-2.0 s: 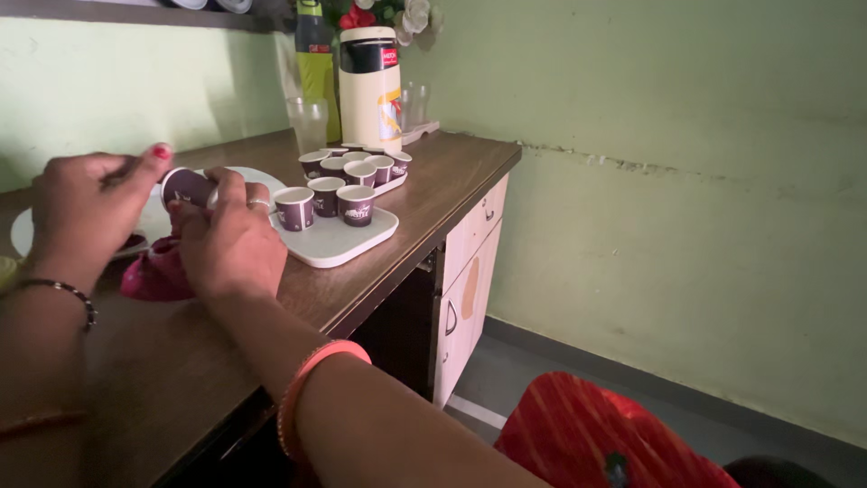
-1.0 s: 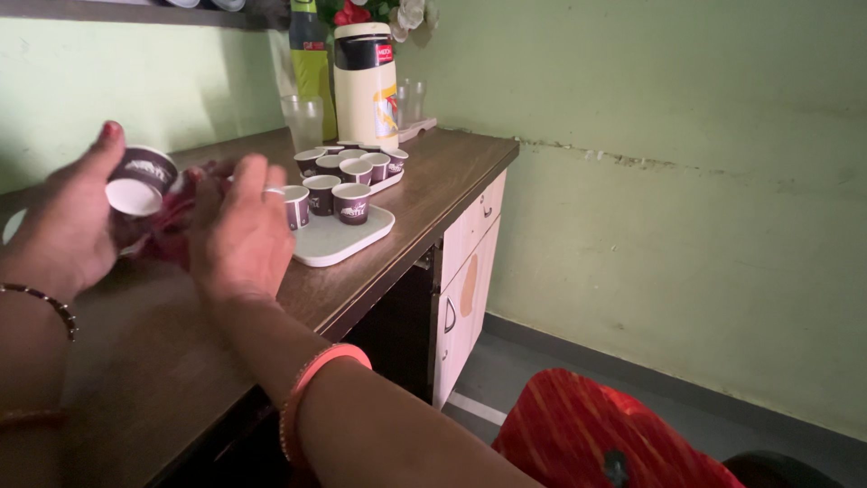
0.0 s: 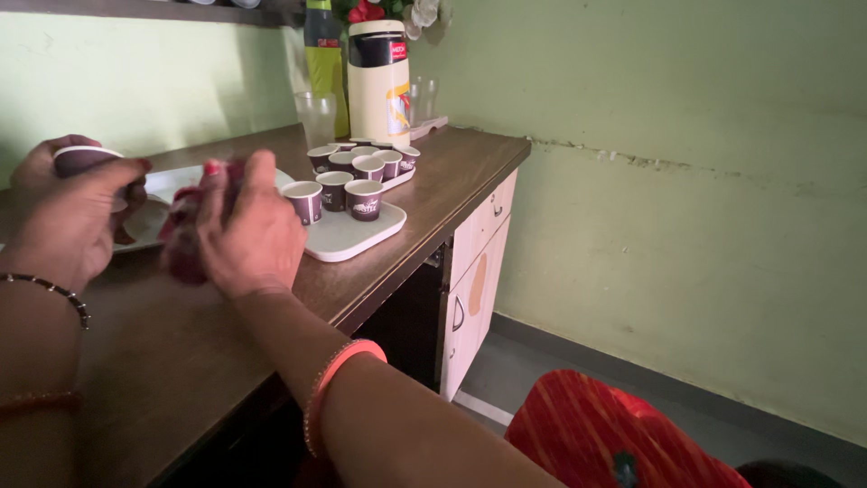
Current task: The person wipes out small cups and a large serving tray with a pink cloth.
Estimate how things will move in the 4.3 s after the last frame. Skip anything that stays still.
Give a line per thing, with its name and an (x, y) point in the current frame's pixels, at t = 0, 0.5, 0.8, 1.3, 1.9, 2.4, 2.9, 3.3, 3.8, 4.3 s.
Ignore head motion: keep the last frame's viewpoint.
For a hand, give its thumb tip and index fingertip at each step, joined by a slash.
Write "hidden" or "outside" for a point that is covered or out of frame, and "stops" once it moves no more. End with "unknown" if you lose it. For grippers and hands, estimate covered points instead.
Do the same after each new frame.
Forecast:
pink floral cloth: (190, 230) (185, 235) (197, 195) (160, 208) (164, 169) (169, 221) (169, 214) (146, 236) (153, 226) (158, 229)
small purple paper cup: (89, 169) (149, 185) (119, 178) (93, 171) (129, 164) (160, 159) hidden hidden hidden hidden
left hand: (138, 168)/(103, 155) (179, 183)/(179, 164) (167, 174)/(135, 142) (94, 158)/(101, 140) (126, 109)/(167, 134) (98, 106)/(184, 145) (171, 129)/(213, 163) (154, 129)/(178, 169) (217, 191)/(241, 190) (192, 158)/(213, 165)
right hand: (212, 171)/(245, 182) (212, 165)/(248, 179) (197, 211)/(249, 172) (222, 169)/(237, 185) (155, 234)/(150, 153) (173, 222)/(167, 166) (176, 188)/(201, 168) (161, 193)/(177, 154) (187, 197)/(211, 178) (183, 201)/(221, 179)

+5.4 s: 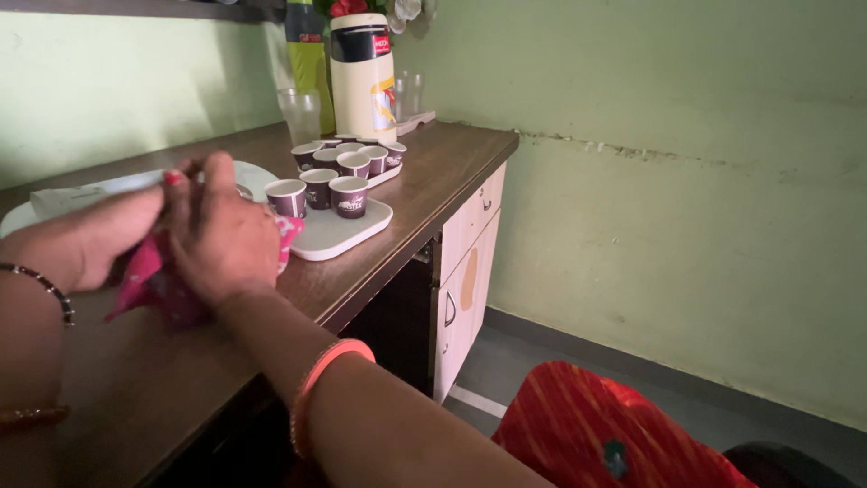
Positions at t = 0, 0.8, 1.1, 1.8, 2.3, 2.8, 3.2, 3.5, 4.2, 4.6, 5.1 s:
pink floral cloth: (163, 278) (200, 168) (195, 256) (240, 292) (240, 292) (240, 292) (240, 292) (240, 292) (240, 292) (102, 266) (175, 212)
small purple paper cup: hidden hidden (140, 141) (247, 188) (309, 210) (310, 213) (317, 206) stops
small purple paper cup: hidden hidden hidden (140, 222) (140, 222) (140, 222) (140, 222) (140, 222) (140, 222) (140, 222) (115, 218)
left hand: (145, 171)/(178, 200) (132, 108)/(197, 155) (93, 90)/(158, 125) (219, 153)/(230, 173) (274, 232)/(276, 212) (283, 237)/(279, 228) (286, 240)/(291, 224) (287, 241)/(292, 224) (167, 218)/(177, 213) (46, 254)/(45, 199) (74, 248)/(73, 242)
right hand: (170, 178)/(199, 175) (132, 193)/(168, 126) (148, 234)/(143, 191) (247, 206)/(279, 149) (306, 229)/(335, 195) (312, 233)/(336, 208) (308, 240)/(320, 230) (306, 240)/(328, 226) (202, 235)/(202, 216) (106, 254)/(128, 242) (46, 203)/(70, 158)

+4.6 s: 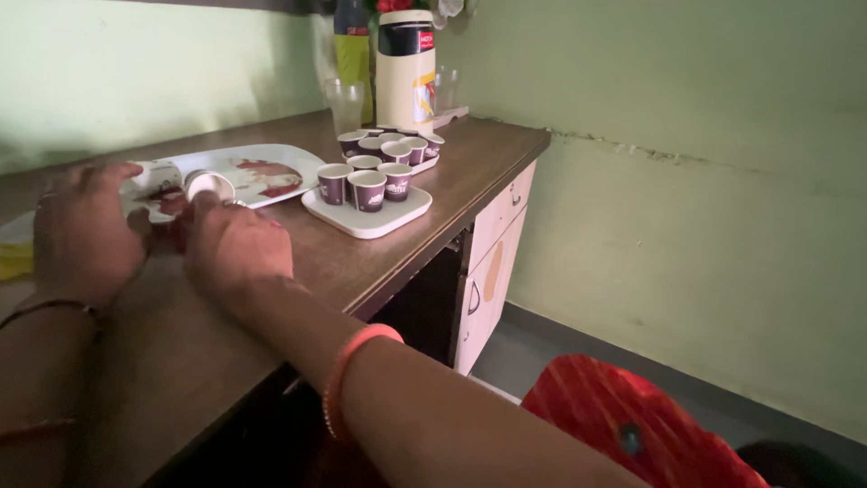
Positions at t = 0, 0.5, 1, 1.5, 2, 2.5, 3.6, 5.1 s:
pink floral cloth: (183, 233) (237, 190) (241, 205) (198, 195) (208, 273) (211, 278) (221, 272) (160, 244)
small purple paper cup: (207, 188) (188, 187) (167, 185) (146, 182) (166, 185) (154, 182) (201, 182) (167, 181)
left hand: (130, 221)/(132, 172) (148, 218)/(146, 213) (145, 203)/(137, 169) (152, 167)/(155, 162) (184, 186)/(181, 179) (178, 185)/(166, 166) (185, 161)/(190, 166) (173, 187)/(179, 193)
right hand: (189, 223)/(204, 214) (133, 176)/(152, 138) (164, 184)/(179, 146) (181, 198)/(199, 169) (196, 195)/(208, 194) (193, 199)/(203, 201) (227, 166)/(238, 178) (139, 187)/(175, 187)

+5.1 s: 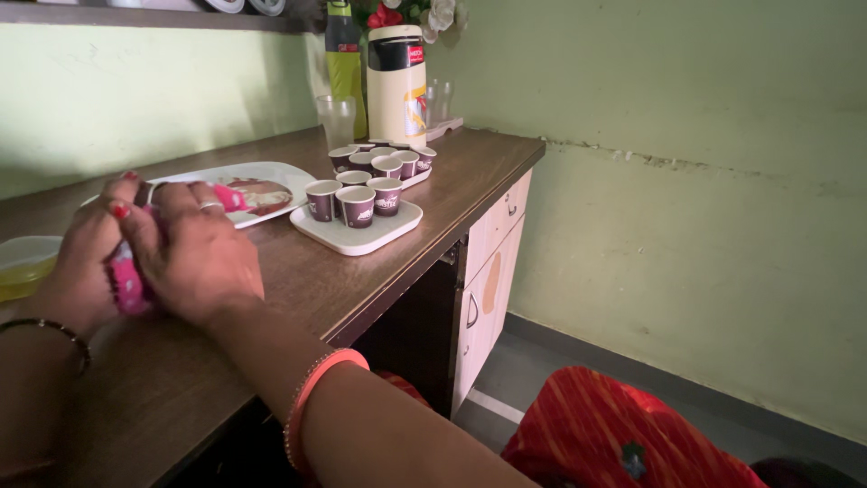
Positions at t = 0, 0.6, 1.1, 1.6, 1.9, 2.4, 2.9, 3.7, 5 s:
pink floral cloth: (142, 264) (143, 247) (150, 257) (198, 188) (201, 235) (191, 236) (199, 241) (225, 190) (217, 217)
left hand: (158, 205)/(165, 211) (92, 178)/(151, 188) (150, 188)/(197, 227) (120, 169)/(167, 196) (128, 168)/(160, 179) (166, 184)/(191, 207) (142, 170)/(177, 205) (127, 170)/(165, 182) (151, 191)/(162, 196)
right hand: (118, 207)/(158, 206) (142, 193)/(176, 202) (162, 188)/(190, 197) (143, 210)/(151, 145) (220, 204)/(243, 189) (174, 218)/(189, 187) (222, 210)/(228, 193) (176, 184)/(180, 150) (186, 234)/(190, 206)

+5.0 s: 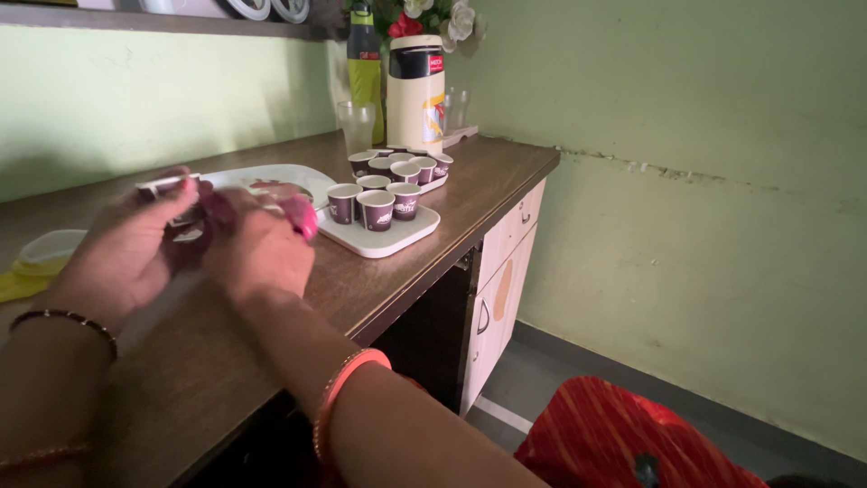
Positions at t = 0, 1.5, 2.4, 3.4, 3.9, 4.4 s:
pink floral cloth: (251, 217) (262, 221) (238, 270) (206, 271) stops
small purple paper cup: (173, 207) (197, 220) (150, 186) (303, 236) (349, 225) (384, 218)
left hand: (185, 191)/(194, 195) (195, 231)/(207, 200) (174, 156)/(176, 165) (281, 192)/(270, 194) (293, 202)/(293, 181) (325, 259)/(322, 208)
right hand: (218, 233)/(222, 205) (172, 243)/(181, 242) (184, 274)/(230, 246) (292, 243)/(318, 218) (329, 240)/(368, 203) (370, 236)/(402, 208)

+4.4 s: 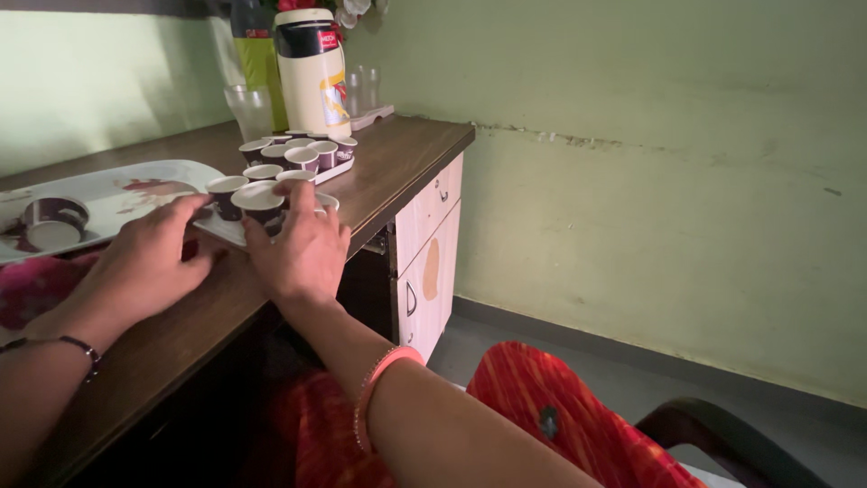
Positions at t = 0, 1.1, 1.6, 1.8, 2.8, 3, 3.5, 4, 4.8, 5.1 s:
small purple paper cup: (260, 205) (240, 217) (241, 213) (232, 210) (214, 205) (217, 205) (221, 210) (224, 209) stops
left hand: (208, 256)/(202, 201) (206, 265)/(191, 192) (201, 263)/(184, 191) (198, 262)/(186, 190) (195, 266)/(181, 177) (193, 259)/(191, 182) (183, 264)/(197, 189) (172, 248)/(172, 173) (28, 236)/(3, 212) (43, 248)/(31, 236)
right hand: (246, 225)/(281, 192) (232, 232)/(260, 205) (229, 232)/(269, 198) (226, 237)/(253, 225) (221, 241)/(222, 219) (223, 244)/(225, 219) (232, 232)/(237, 217) (205, 231)/(205, 207) (10, 206)/(36, 173) (11, 212)/(13, 177)

